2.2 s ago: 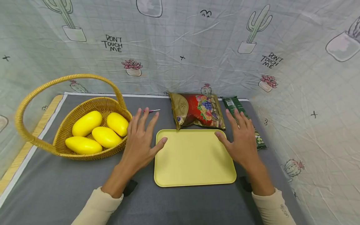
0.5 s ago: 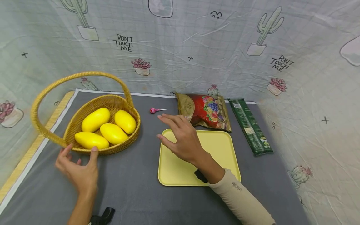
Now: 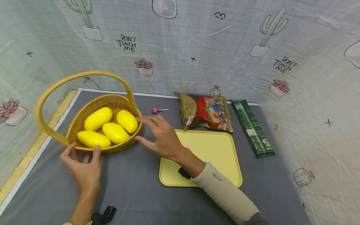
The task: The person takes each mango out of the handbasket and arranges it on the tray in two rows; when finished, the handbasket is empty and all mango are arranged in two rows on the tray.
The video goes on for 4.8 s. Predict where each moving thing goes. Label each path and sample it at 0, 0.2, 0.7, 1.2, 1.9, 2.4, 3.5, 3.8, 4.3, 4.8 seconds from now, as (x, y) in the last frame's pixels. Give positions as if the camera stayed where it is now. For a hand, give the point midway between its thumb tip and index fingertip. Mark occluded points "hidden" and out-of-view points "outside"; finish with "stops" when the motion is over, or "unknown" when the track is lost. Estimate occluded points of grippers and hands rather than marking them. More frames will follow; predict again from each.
yellow mango: (116, 133) (116, 133) (116, 133) (113, 133) (112, 132) (110, 128) (135, 115) (147, 116) (164, 121) (174, 129)
right hand: (135, 129) (126, 130) (110, 130) (108, 130) (107, 131) (106, 126) (131, 114) (144, 115) (160, 120) (170, 128)

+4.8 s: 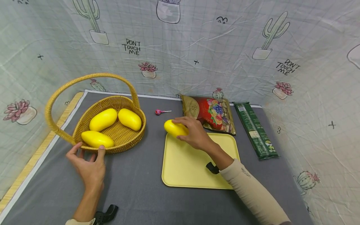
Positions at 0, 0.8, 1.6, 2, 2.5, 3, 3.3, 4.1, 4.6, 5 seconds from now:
yellow mango: (177, 129) (179, 137) stops
yellow mango: (130, 119) (130, 119) (130, 119) (130, 119) (130, 119) (127, 119) (126, 119) (122, 126) (118, 122) (124, 119)
right hand: (173, 129) (176, 137) (163, 130) (142, 122) (126, 119) (120, 118) (120, 118) (118, 125) (115, 121) (120, 120)

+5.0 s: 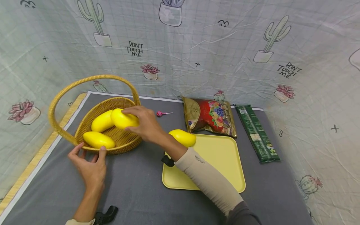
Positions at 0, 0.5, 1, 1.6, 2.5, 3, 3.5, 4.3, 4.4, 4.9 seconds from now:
yellow mango: (125, 119) (144, 119) (166, 124) (186, 129) (211, 138) (214, 141) stops
right hand: (122, 120) (141, 120) (163, 124) (184, 130) (209, 138) (212, 142) (211, 142) (181, 137) (174, 136) (140, 135)

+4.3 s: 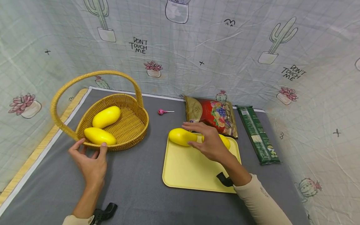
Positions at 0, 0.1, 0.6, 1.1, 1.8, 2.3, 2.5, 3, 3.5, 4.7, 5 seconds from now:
yellow mango: (100, 136) (100, 136) (100, 136) (100, 136) (100, 136) (99, 136) (100, 136) (106, 127) (118, 122) (178, 146) (181, 154)
right hand: (184, 136) (177, 135) (143, 133) (119, 130) (96, 130) (95, 134) (97, 133) (104, 125) (117, 122) (175, 147) (179, 156)

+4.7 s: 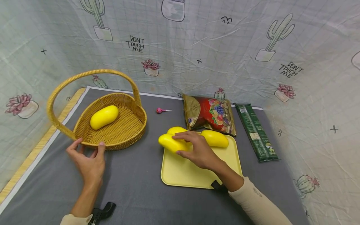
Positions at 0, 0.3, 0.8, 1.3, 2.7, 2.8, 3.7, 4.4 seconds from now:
yellow mango: (175, 144) (179, 153) (178, 155) (182, 157) stops
yellow mango: (105, 117) (105, 117) (105, 117) (105, 117) (105, 117) (105, 117) (101, 118) (102, 126)
right hand: (173, 146) (177, 154) (177, 157) (167, 146) (96, 112) (95, 112) (97, 118) (101, 125)

